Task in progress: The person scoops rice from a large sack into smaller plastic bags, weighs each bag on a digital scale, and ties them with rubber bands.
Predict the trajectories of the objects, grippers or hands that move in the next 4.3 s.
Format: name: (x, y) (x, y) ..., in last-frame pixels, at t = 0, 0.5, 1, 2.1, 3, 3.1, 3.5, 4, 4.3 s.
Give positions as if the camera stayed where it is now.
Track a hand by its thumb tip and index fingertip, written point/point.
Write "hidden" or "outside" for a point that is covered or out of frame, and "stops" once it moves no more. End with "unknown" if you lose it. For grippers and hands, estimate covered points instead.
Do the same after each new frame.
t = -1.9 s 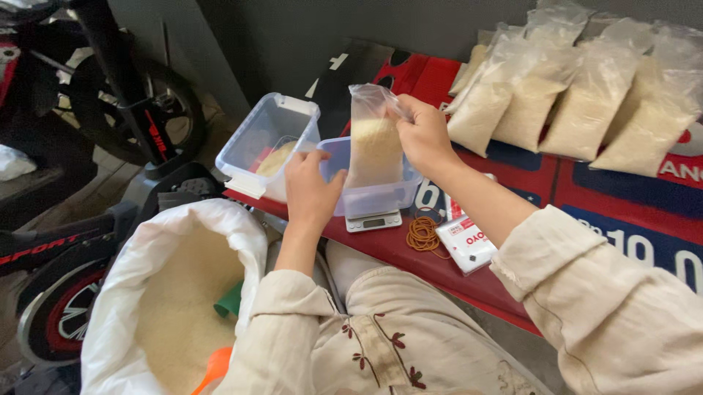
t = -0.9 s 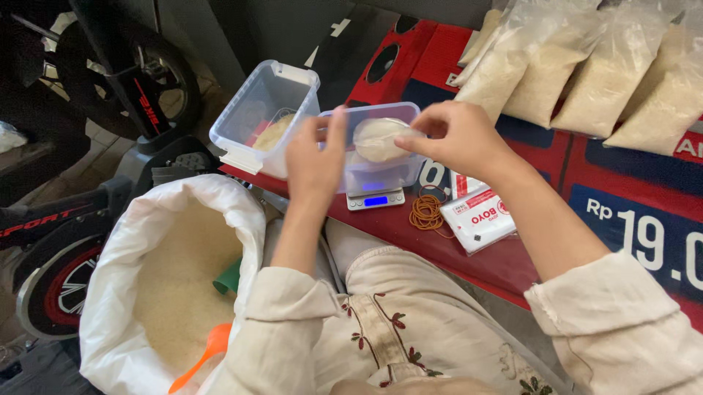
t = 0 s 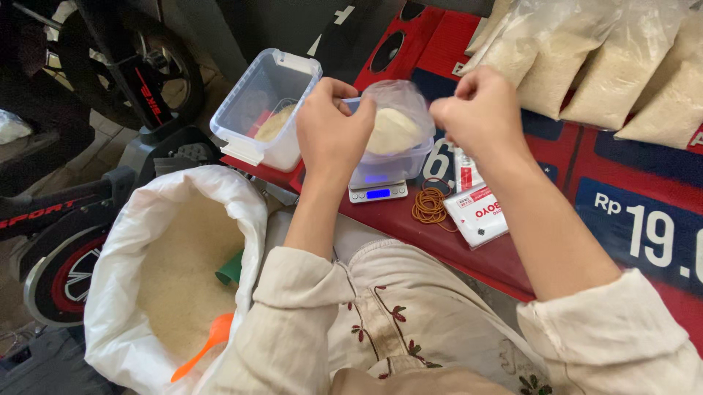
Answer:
clear plastic bag of rice: (391, 126) (389, 142) (389, 142) (389, 142) (389, 142) (389, 142) (385, 136) (380, 133) (377, 127)
orange plastic spoon: (211, 340) (211, 340) (224, 336) (168, 279) (322, 162) (360, 147) (447, 115) (401, 115) (396, 129)
left hand: (367, 101)/(352, 99) (329, 121)/(305, 115) (215, 348)/(203, 338) (186, 308)/(207, 311) (292, 190)/(276, 177) (322, 175)/(301, 159) (368, 166)/(345, 123) (374, 162)/(362, 125) (374, 158)/(360, 123)
right hand: (439, 108)/(456, 101) (387, 94)/(408, 97) (185, 265)/(203, 257) (188, 286)/(196, 294) (372, 183)/(365, 181) (407, 170)/(399, 166) (492, 143)/(498, 120) (435, 127)/(433, 122) (426, 132)/(430, 130)

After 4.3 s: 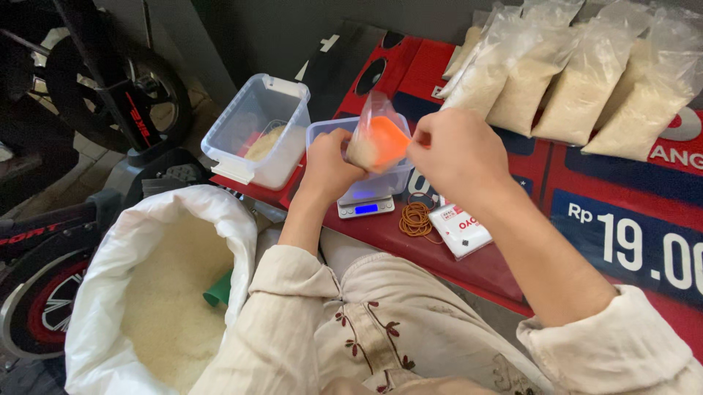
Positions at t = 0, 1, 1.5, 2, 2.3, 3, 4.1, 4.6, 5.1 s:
clear plastic bag of rice: (371, 143) (383, 154) stops
orange plastic spoon: (390, 143) (422, 145) (425, 140) (428, 135) (428, 135) (412, 132) (440, 136) (409, 130) (220, 239)
left hand: (367, 174)/(355, 141) (371, 173)/(348, 134) (364, 182)/(345, 143) (361, 181)/(343, 144) (363, 182)/(343, 143) (365, 179)/(345, 141) (355, 185)/(334, 146) (324, 189)/(299, 152) (163, 269)/(136, 266)
right hand: (417, 146)/(420, 146) (463, 159)/(461, 163) (466, 156)/(461, 161) (472, 151)/(468, 157) (472, 151)/(468, 157) (443, 143)/(444, 138) (483, 149)/(485, 149) (460, 141)/(460, 141) (260, 226)/(262, 221)

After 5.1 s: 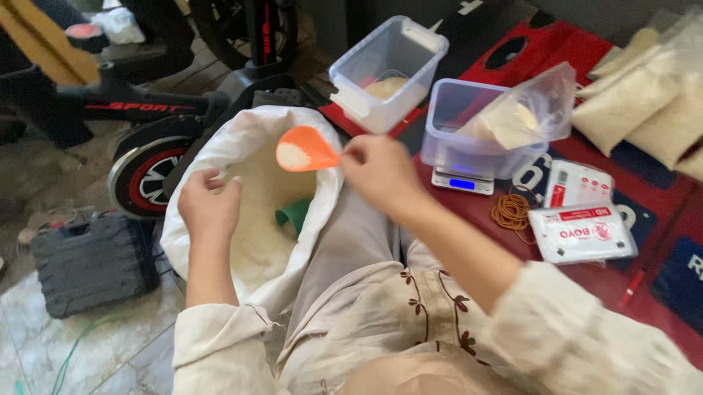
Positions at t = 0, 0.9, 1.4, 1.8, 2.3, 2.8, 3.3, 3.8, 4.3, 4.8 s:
clear plastic bag of rice: (514, 116) (514, 116) (514, 116) (504, 104) (516, 50) (670, 28) (699, 80) (648, 74) (651, 81) (651, 81)
orange plastic spoon: (314, 153) (278, 261) (272, 248) (266, 237) stops
BOYO packet of plastic bags: (581, 233) (581, 233) (581, 233) (581, 233) (581, 233) (581, 233) (581, 233) (581, 233) (578, 184) (576, 186)
left hand: (236, 180)/(213, 172) (219, 229)/(202, 223) (332, 155)/(318, 134) (486, 132)/(499, 75) (491, 22)/(498, 34) outside (626, 84)/(604, 60) (557, 113)/(544, 83) (532, 151)/(534, 128) (554, 202)/(539, 154)
right hand: (342, 156)/(342, 153) (289, 242)/(289, 244) (377, 165)/(376, 162) (517, 139)/(522, 135) (485, 110)/(509, 73) (557, 104)/(594, 70) (635, 122)/(661, 108) (609, 105)/(626, 112) (589, 167)/(608, 177) (599, 187)/(603, 188)

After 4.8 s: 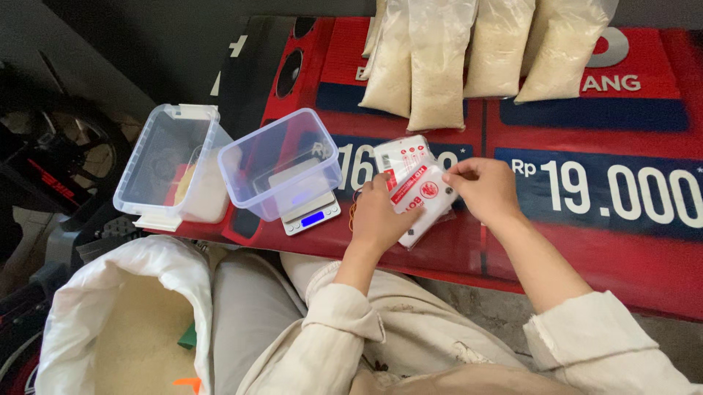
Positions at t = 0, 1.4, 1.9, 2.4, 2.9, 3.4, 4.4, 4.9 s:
BOYO packet of plastic bags: (422, 200) (399, 193) (407, 202) (412, 206) (415, 210) (420, 232) stops
clear plastic bag: hidden (406, 165) (479, 147) (497, 147) (545, 137) (406, 153) (255, 260) (210, 325)
left hand: (420, 212)/(387, 174) (414, 190)/(392, 146) (438, 181)/(436, 167) (451, 183)/(450, 172) (442, 157)/(444, 173) (348, 174)/(352, 161) (161, 306)/(179, 298) (148, 315)/(130, 354)
right hand: (447, 177)/(451, 174) (419, 167)/(417, 170) (515, 121)/(510, 120) (497, 145)/(489, 146) (585, 114)/(558, 106) (450, 149)/(434, 120) (312, 195)/(309, 199) (191, 295)/(213, 277)

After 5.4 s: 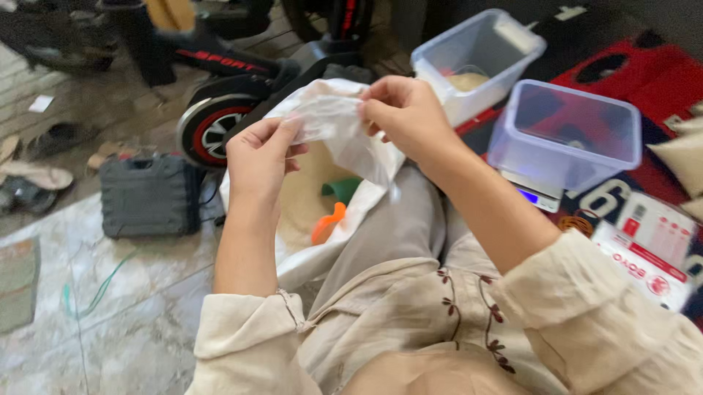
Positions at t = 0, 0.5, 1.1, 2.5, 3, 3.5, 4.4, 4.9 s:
green plastic cup: (342, 190) (342, 190) (342, 190) (338, 183) (330, 186) (312, 165) (304, 165) (327, 128)
clear plastic bag: (341, 129) (272, 149) (284, 152) (221, 182) (199, 195) (205, 192) (237, 159) (291, 154)
left hand: (296, 121)/(301, 126) (238, 144)/(243, 146) (244, 156)/(266, 154) (187, 184)/(190, 188) (169, 196)/(178, 196) (178, 193)/(184, 194) (227, 160)/(217, 159) (281, 141)/(277, 142)
right hand: (359, 104)/(362, 106) (308, 148)/(317, 146) (302, 111)/(295, 110) (328, 175)/(344, 159) (329, 188)/(344, 181) (312, 186)/(324, 164) (309, 157)/(328, 152) (328, 113)/(358, 112)

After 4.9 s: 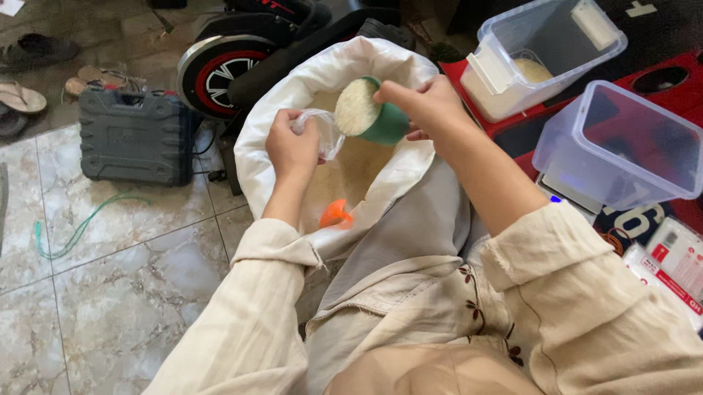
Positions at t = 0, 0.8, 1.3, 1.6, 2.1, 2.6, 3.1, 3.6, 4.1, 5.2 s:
green plastic cup: (373, 112) (372, 122) (366, 104) (362, 95) (354, 98) (337, 91) (358, 127) (339, 183) (335, 139) (349, 78)
clear plastic bag: (321, 134) (344, 148) (345, 148) (344, 150) (348, 161) (342, 158) (288, 175) (282, 176) (287, 176) (332, 151)
left hand: (312, 117)/(306, 117) (329, 117)/(331, 122) (327, 116)/(331, 120) (326, 116)/(330, 117) (325, 110)/(331, 114) (309, 107)/(314, 110) (274, 143)/(277, 144) (269, 146)/(272, 146) (272, 139)/(276, 142) (308, 109)/(312, 112)
right hand: (380, 95)/(410, 97) (362, 117)/(419, 74) (355, 120)/(401, 71) (353, 119)/(395, 66) (352, 132)/(379, 79) (348, 135)/(369, 86) (352, 144)/(376, 112) (341, 195)/(350, 174) (344, 133)/(368, 120) (344, 103)/(382, 36)

